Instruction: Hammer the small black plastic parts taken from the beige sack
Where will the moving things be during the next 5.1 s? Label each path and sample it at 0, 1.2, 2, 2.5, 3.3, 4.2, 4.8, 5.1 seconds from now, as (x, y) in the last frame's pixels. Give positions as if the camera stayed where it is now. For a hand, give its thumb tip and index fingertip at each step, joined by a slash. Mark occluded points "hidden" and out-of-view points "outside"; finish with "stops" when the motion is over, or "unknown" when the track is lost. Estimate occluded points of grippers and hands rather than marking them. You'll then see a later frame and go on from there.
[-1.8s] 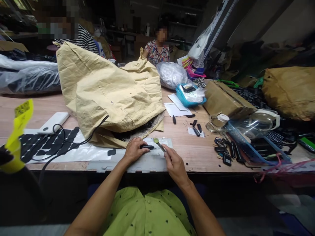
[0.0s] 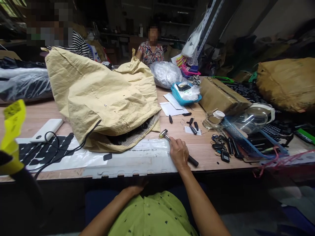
small hammer with yellow tip and black grip: (175, 145) (175, 145) (159, 155) (161, 155) (176, 149) stops
small black plastic part: hidden (143, 149) (145, 148) (146, 148) (149, 155) hidden hidden hidden
left hand: (147, 184)/(150, 177) (141, 151)/(141, 149) (146, 150)/(146, 147) (146, 149)/(147, 147) (148, 158)/(150, 156) (146, 183)/(150, 176) (117, 139)/(120, 138) (111, 141)/(116, 139)
right hand: (172, 143)/(169, 138) (171, 142)/(168, 137) (160, 157)/(153, 149) (162, 157)/(154, 148) (173, 146)/(168, 140) stops

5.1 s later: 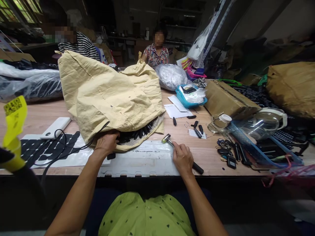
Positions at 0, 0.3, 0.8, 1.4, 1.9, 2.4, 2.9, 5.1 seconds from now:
small hammer with yellow tip and black grip: (179, 151) (179, 150) (178, 151) (178, 150) (178, 150) (170, 154) (164, 158) (182, 147)
left hand: (115, 141)/(119, 139) (118, 141)/(121, 138) (120, 142)/(125, 140) (122, 142)/(126, 139) (145, 151)/(148, 150) (149, 152)/(151, 149) (150, 152)/(152, 150) (147, 178)/(148, 174)
right hand: (176, 148)/(171, 142) (176, 148)/(172, 142) (176, 148)/(172, 142) (176, 148)/(171, 142) (174, 147)/(171, 142) (170, 152)/(164, 145) (164, 159)/(157, 150) (179, 144)/(175, 139)

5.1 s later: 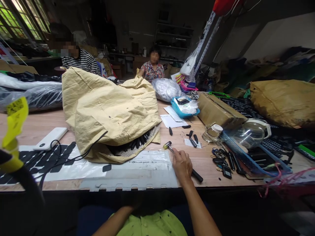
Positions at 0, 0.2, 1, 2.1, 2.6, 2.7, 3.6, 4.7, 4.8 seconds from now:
small hammer with yellow tip and black grip: (179, 157) (179, 157) (180, 158) (179, 158) (174, 158) (168, 162) (159, 169) (178, 163) (178, 163)
small black plastic part: hidden hidden hidden (145, 160) (144, 161) (145, 161) (145, 160) (158, 213) hidden
left hand: (144, 193)/(145, 188) (147, 206)/(149, 200) unknown
right hand: (176, 154)/(172, 149) (176, 154)/(172, 149) (176, 154)/(172, 149) (176, 154)/(172, 148) (172, 157)/(167, 150) (167, 160)/(162, 153) (159, 170)/(152, 162) (176, 160)/(172, 155) (176, 160)/(171, 155)

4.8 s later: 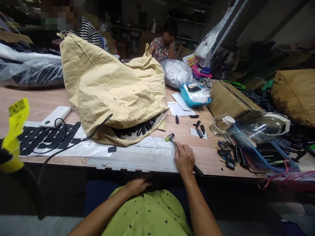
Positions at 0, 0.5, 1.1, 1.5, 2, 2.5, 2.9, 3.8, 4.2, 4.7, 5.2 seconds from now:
small hammer with yellow tip and black grip: (180, 150) (180, 151) (180, 151) (180, 150) (169, 155) (167, 158) (175, 154) (181, 150) stops
small black plastic part: hidden hidden (142, 137) (153, 148) (152, 148) (152, 149) (154, 148) (153, 185) hidden hidden hidden
left hand: (150, 185)/(152, 180) (148, 154)/(149, 155) (142, 139)/(141, 138) (149, 150)/(151, 147) (149, 151)/(150, 149) (149, 151)/(151, 150) (149, 152)/(150, 151) (147, 184)/(150, 183) (151, 190)/(153, 184) (145, 130)/(142, 134) (147, 143)/(143, 147)
right hand: (178, 148)/(174, 142) (178, 148)/(174, 142) (177, 148)/(173, 142) (178, 148)/(173, 142) (169, 154)/(163, 146) (168, 159)/(160, 151) (175, 153)/(168, 146) (178, 147)/(174, 142) stops

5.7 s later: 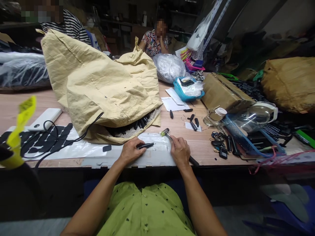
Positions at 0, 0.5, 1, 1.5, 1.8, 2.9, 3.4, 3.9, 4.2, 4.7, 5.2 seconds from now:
small hammer with yellow tip and black grip: (176, 144) (161, 151) (162, 151) (177, 143) stops
small black plastic part: (146, 146) (147, 144) (147, 144) (148, 144) (153, 151) hidden hidden hidden hidden hidden hidden
left hand: (144, 148)/(145, 145) (145, 147)/(147, 144) (146, 147)/(147, 144) (145, 146)/(146, 143) (150, 153)/(152, 152) (144, 178)/(144, 177) (151, 179)/(148, 183) (133, 119)/(134, 118) (134, 125)/(135, 124) (147, 145)/(149, 143) (146, 144)/(148, 142)
right hand: (174, 142)/(170, 136) (161, 150)/(154, 145) (162, 151)/(155, 145) (175, 139)/(170, 135) stops

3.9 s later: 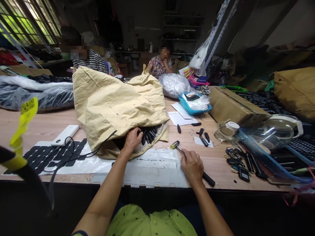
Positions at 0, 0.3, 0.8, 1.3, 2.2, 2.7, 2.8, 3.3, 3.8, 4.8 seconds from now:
small hammer with yellow tip and black grip: (188, 159) (189, 159) (188, 158) (187, 157) (188, 158) (189, 158) (189, 158) (188, 159) (171, 165) (188, 155)
left hand: (141, 133)/(142, 132) (142, 139)/(143, 138) (155, 160)/(157, 159) (154, 160)/(157, 157) (155, 160)/(157, 158) (155, 160)/(156, 159) (155, 159)/(156, 158) (156, 158)/(157, 156) (156, 158)/(158, 157) (154, 156)/(156, 156)
right hand: (185, 156)/(181, 149) (185, 156)/(181, 149) (185, 156)/(181, 150) (184, 156)/(180, 150) (185, 156)/(180, 150) (186, 156)/(181, 150) (186, 156)/(181, 150) (187, 160)/(182, 153) (171, 166)/(163, 158) (186, 151)/(181, 146)

